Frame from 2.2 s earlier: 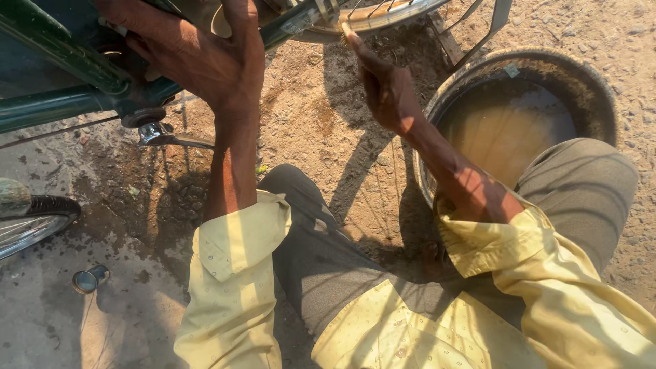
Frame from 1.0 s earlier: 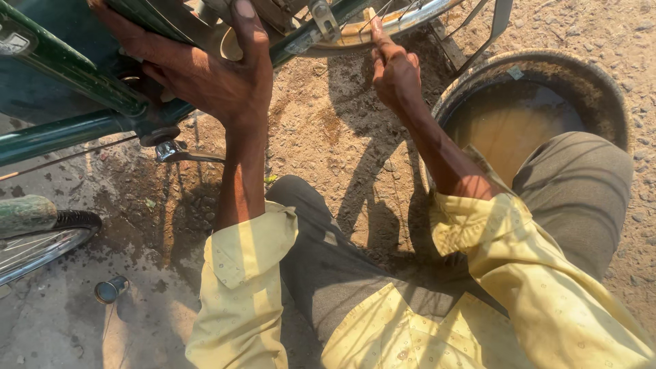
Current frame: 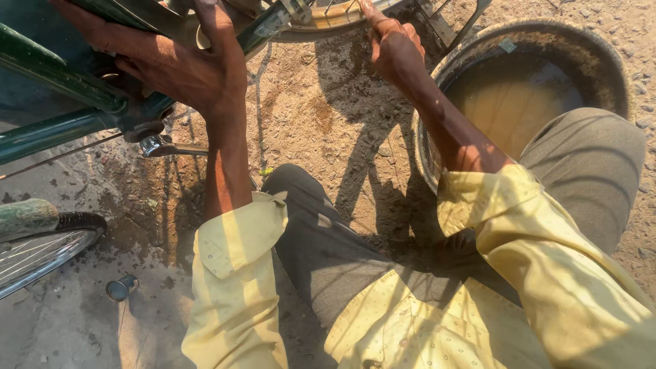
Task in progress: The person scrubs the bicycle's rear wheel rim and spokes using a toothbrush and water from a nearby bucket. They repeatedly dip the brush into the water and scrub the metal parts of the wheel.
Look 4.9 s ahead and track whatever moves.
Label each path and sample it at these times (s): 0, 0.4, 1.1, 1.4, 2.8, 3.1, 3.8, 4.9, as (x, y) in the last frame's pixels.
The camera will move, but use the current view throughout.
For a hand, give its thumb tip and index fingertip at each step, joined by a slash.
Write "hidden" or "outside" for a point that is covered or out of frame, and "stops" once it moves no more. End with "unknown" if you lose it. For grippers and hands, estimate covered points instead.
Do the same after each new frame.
pale toothbrush: (368, 10) (359, 22) (388, 2) (391, 15) (385, 9) (377, 11) (365, 16) (340, 33)
left hand: (207, 12)/(88, 12) (203, 5)/(86, 7) (202, 25)/(78, 15) (199, 27)/(85, 20) (211, 31)/(86, 12) (215, 33)/(102, 21) (217, 22)/(97, 14) (197, 12)/outside
right hand: (374, 38)/(366, 27) (380, 42)/(371, 20) (390, 38)/(387, 25) (392, 43)/(396, 25) (383, 39)/(382, 41) (381, 40)/(379, 24) (374, 47)/(371, 34) (358, 60)/(350, 42)

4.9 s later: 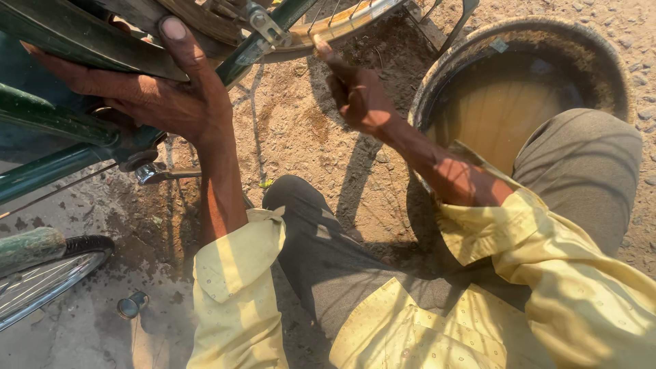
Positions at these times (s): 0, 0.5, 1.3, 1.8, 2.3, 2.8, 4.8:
pale toothbrush: (322, 47) (374, 21) (310, 50) (353, 33) (359, 29) (498, 77) (362, 81)
left hand: (169, 52)/(43, 54) (178, 53)/(52, 64) (180, 61)/(48, 60) (182, 60)/(65, 70) (191, 68)/(65, 70) (192, 97)/(107, 98) unknown
right hand: (342, 72)/(333, 55) (367, 52)/(359, 43) (339, 81)/(337, 53) (368, 67)/(362, 54) (368, 60)/(365, 37) (500, 82)/(505, 75) (372, 101)/(365, 85)

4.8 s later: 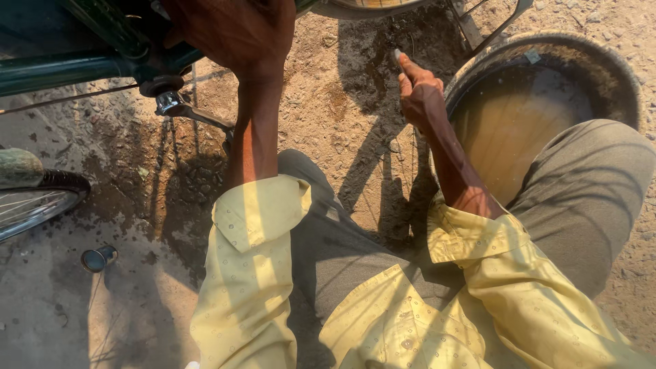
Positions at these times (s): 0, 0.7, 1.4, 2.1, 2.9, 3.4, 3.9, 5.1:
pale toothbrush: (401, 58) (400, 6) outside outside outside (423, 1) outside outside
right hand: (406, 81)/(401, 64) (415, 24)/(411, 1) (431, 3)/outside (419, 11)/outside (441, 12)/outside (434, 13)/(431, 6) (418, 17)/outside (424, 20)/(418, 2)

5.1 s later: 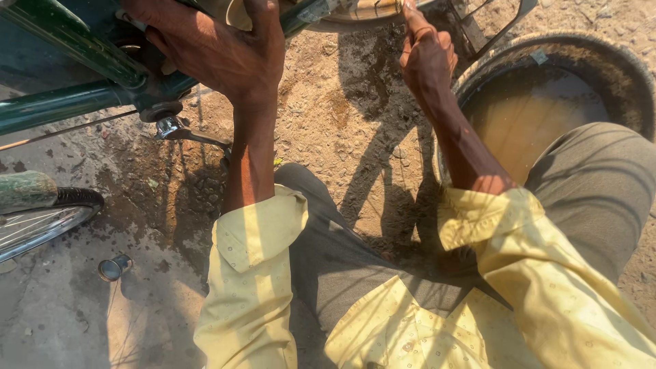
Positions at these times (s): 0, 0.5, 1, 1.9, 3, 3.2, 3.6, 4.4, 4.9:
pale toothbrush: (406, 10) (389, 30) (390, 13) (382, 23) (364, 29) (407, 17) (361, 27) (430, 8) (411, 8)
left hand: (250, 12)/outside outside outside outside (233, 26)/outside (237, 25)/(118, 0) (238, 24)/(141, 13) (236, 14)/outside (245, 15)/outside
right hand: (412, 34)/(405, 17) (404, 40)/(400, 28) (406, 24)/(399, 7) (399, 47)/(393, 36) (393, 43)/(383, 37) (400, 46)/(391, 46) (397, 44)/(388, 44) (410, 34)/(403, 24) (414, 28)/(402, 14)

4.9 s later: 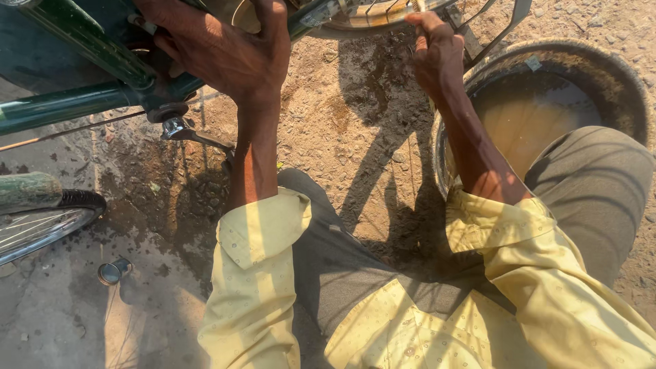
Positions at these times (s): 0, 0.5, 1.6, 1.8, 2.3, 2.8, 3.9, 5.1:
pale toothbrush: (421, 13) (407, 10) (397, 20) (403, 7) (390, 7) (392, 19) (404, 22) (389, 21)
left hand: (264, 13)/outside (261, 9)/outside outside outside outside (262, 2)/outside outside outside
right hand: (423, 33)/(412, 19) (414, 28)/(410, 10) (404, 33)/(401, 13) (404, 37)/(400, 18) (394, 42)/(386, 31) (397, 46)/(394, 27) (406, 39)/(399, 27) (400, 49)/(389, 30)

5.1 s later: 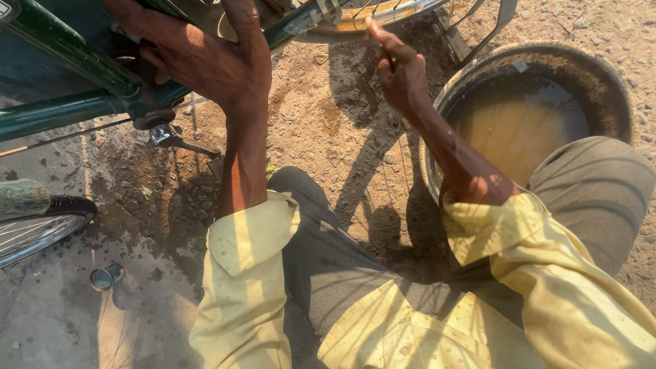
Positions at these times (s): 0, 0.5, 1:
pale toothbrush: (373, 30) (358, 38) (420, 19)
left hand: (217, 13)/(122, 7) (236, 26)/(116, 1) (237, 23)/(127, 1)
right hand: (385, 56)/(374, 39) (388, 48)/(381, 27) (402, 44)/(392, 25)

